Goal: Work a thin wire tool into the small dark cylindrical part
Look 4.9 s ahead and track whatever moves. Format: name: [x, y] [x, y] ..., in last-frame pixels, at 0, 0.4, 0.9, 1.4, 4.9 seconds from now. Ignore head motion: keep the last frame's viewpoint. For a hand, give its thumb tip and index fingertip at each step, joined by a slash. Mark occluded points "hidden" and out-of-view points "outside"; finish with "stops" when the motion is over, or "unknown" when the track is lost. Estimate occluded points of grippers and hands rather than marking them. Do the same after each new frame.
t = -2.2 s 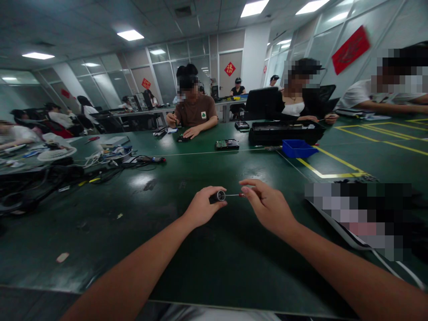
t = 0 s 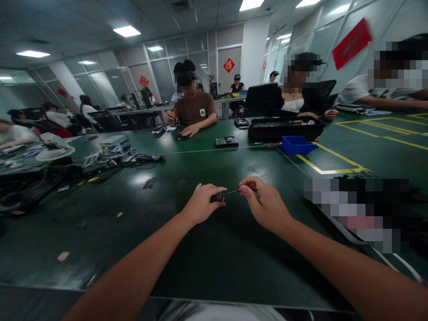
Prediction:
left hand: [224, 204]/[227, 190] [223, 201]/[224, 190] [222, 198]/[222, 186] [237, 203]/[227, 200] unknown
right hand: [242, 187]/[239, 186] [244, 184]/[242, 185] [247, 181]/[243, 183] [248, 181]/[244, 182] [247, 179]/[244, 180]

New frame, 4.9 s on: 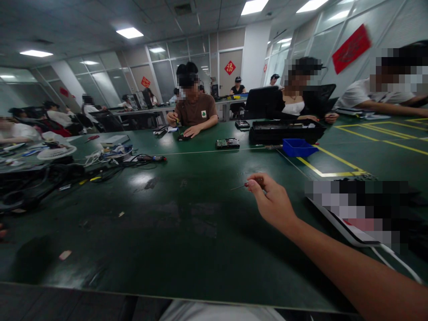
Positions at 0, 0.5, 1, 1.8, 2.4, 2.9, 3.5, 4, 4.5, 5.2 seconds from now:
dark cylindrical connector with metal rim: hidden hidden [64, 187] [161, 190] [218, 191] stops
right hand: [249, 181]/[246, 181] [249, 181]/[245, 182] [248, 182]/[245, 183] [241, 189]/[242, 193] [248, 187]/[244, 183] [242, 187]/[248, 194] [249, 185]/[242, 179] [248, 180]/[246, 181] [254, 176]/[249, 180] [243, 183]/[250, 195]

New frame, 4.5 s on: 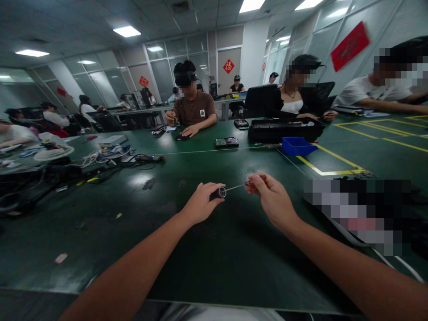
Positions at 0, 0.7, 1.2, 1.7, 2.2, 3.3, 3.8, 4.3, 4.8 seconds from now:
dark cylindrical connector with metal rim: [219, 193] [217, 192] [218, 193] [218, 192] [220, 195] [219, 198] [215, 191] [225, 202] [219, 195]
left hand: [222, 200]/[226, 187] [221, 198]/[225, 186] [221, 199]/[226, 187] [221, 199]/[225, 186] [222, 202]/[227, 189] [223, 204]/[228, 189] [219, 198]/[221, 189] [235, 209]/[228, 203] [229, 197]/[225, 197]
right hand: [253, 175]/[247, 180] [241, 183]/[249, 194] [243, 182]/[239, 190] [244, 185]/[242, 184] [253, 174]/[249, 180] [241, 188]/[238, 188] [245, 184]/[242, 184] [248, 180]/[245, 181] [248, 180]/[246, 180]

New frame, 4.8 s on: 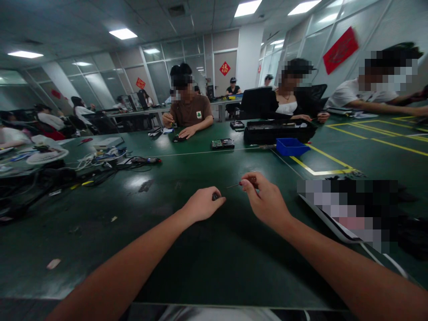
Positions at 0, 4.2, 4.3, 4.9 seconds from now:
dark cylindrical connector with metal rim: [215, 196] hidden hidden [196, 173]

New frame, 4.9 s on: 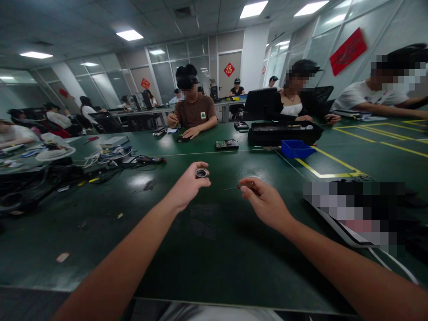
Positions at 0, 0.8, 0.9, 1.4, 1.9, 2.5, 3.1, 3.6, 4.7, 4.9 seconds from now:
dark cylindrical connector with metal rim: [201, 173] [218, 193] [218, 192] [219, 193] [220, 194] [219, 195] [218, 192] [218, 191] [214, 190] [211, 187]
left hand: [208, 182]/[207, 167] [222, 199]/[226, 188] [222, 199]/[225, 187] [223, 200]/[227, 187] [224, 201]/[228, 189] [223, 201]/[228, 189] [222, 199]/[226, 187] [221, 198]/[225, 185] [218, 196]/[220, 186] [214, 192]/[216, 181]
right hand: [242, 187]/[238, 183] [245, 185]/[242, 184] [247, 184]/[244, 181] [247, 184]/[244, 182] [242, 185]/[250, 194] [244, 187]/[240, 190] [244, 186]/[243, 182] [250, 176]/[249, 181] [246, 184]/[243, 186] [247, 184]/[243, 186]

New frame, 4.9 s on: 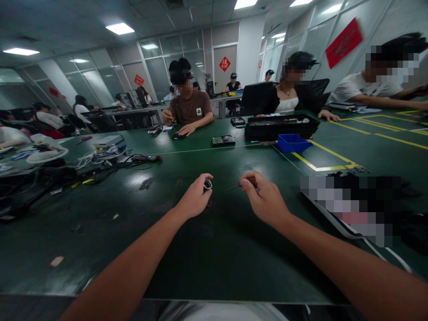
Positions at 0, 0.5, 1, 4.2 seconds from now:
dark cylindrical connector with metal rim: [207, 185] [204, 199] [203, 192] hidden
small black connector insert: [209, 204] [212, 201] [210, 192] hidden
left hand: [211, 190]/[213, 178] [212, 206]/[213, 199] [212, 196]/[212, 194] unknown

